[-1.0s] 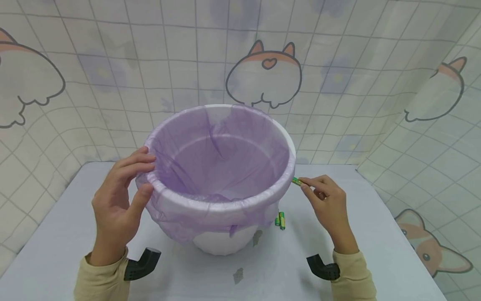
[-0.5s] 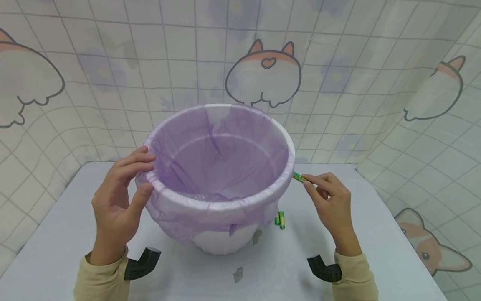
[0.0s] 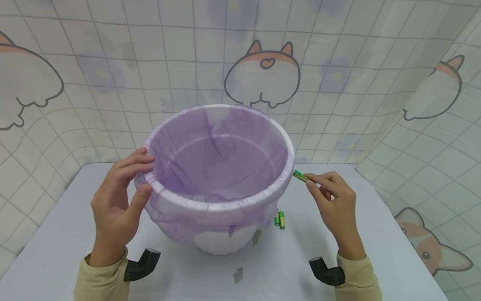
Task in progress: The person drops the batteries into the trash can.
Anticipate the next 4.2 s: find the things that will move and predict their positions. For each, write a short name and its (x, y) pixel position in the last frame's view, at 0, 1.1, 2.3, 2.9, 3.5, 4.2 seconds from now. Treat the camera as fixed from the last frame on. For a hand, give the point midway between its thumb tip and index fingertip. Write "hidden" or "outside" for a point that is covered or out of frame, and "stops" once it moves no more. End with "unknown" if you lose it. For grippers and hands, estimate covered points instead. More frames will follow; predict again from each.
green and yellow battery: (301, 176) (306, 175) (309, 170) (306, 162) (298, 159) (290, 158)
right hand: (305, 178) (309, 179) (313, 175) (310, 168) (303, 163) (295, 162)

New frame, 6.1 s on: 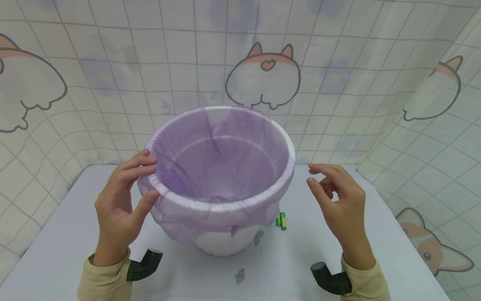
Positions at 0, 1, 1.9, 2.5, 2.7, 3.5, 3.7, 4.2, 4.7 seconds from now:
right hand: (306, 173) (301, 187) (290, 195) (285, 200) (283, 204) (280, 215) stops

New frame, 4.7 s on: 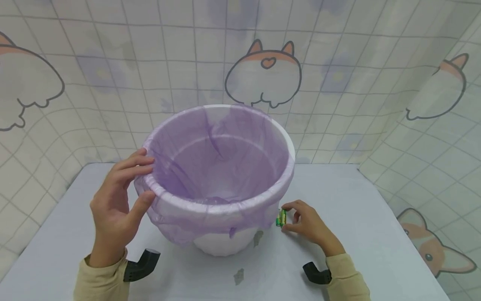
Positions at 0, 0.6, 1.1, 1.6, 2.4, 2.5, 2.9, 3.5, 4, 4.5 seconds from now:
green and yellow battery: (283, 217) (285, 213) (286, 208) (287, 206) (289, 201) (290, 201) (291, 199) (293, 198) stops
right hand: (280, 216) (281, 211) (283, 207) (284, 205) (286, 201) (286, 201) (288, 199) (290, 198) (292, 198) (292, 195)

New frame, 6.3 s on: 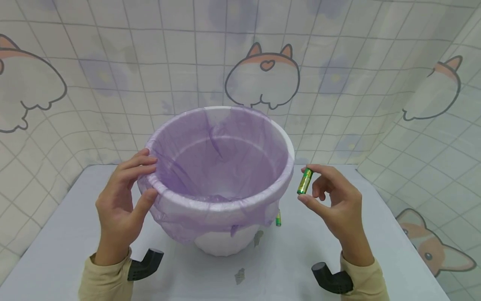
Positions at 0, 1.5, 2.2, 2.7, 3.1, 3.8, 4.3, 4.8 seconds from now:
green and yellow battery: (304, 181) (303, 170) (296, 165) (290, 164) (278, 170) hidden hidden hidden
right hand: (302, 182) (300, 169) (296, 166) (291, 166) (289, 166) (297, 170) (300, 178) (299, 187)

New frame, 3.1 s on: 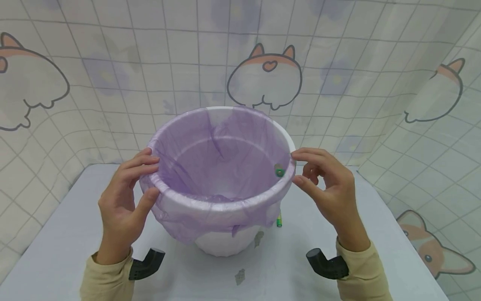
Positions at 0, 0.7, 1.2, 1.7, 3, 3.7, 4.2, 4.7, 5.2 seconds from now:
right hand: (291, 167) (299, 171) (302, 179) (300, 187) (288, 197) (285, 201) (281, 206) (278, 212) (276, 216)

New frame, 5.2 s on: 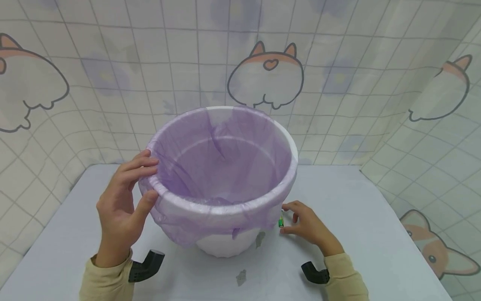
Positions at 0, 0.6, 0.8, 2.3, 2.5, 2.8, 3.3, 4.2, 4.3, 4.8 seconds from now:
green and yellow battery: (281, 219) (281, 220) (281, 219) (286, 210) (286, 209) (288, 207) (289, 204) (291, 201) stops
right hand: (278, 217) (276, 216) (275, 217) (281, 208) (282, 207) (283, 206) (284, 203) (287, 201) stops

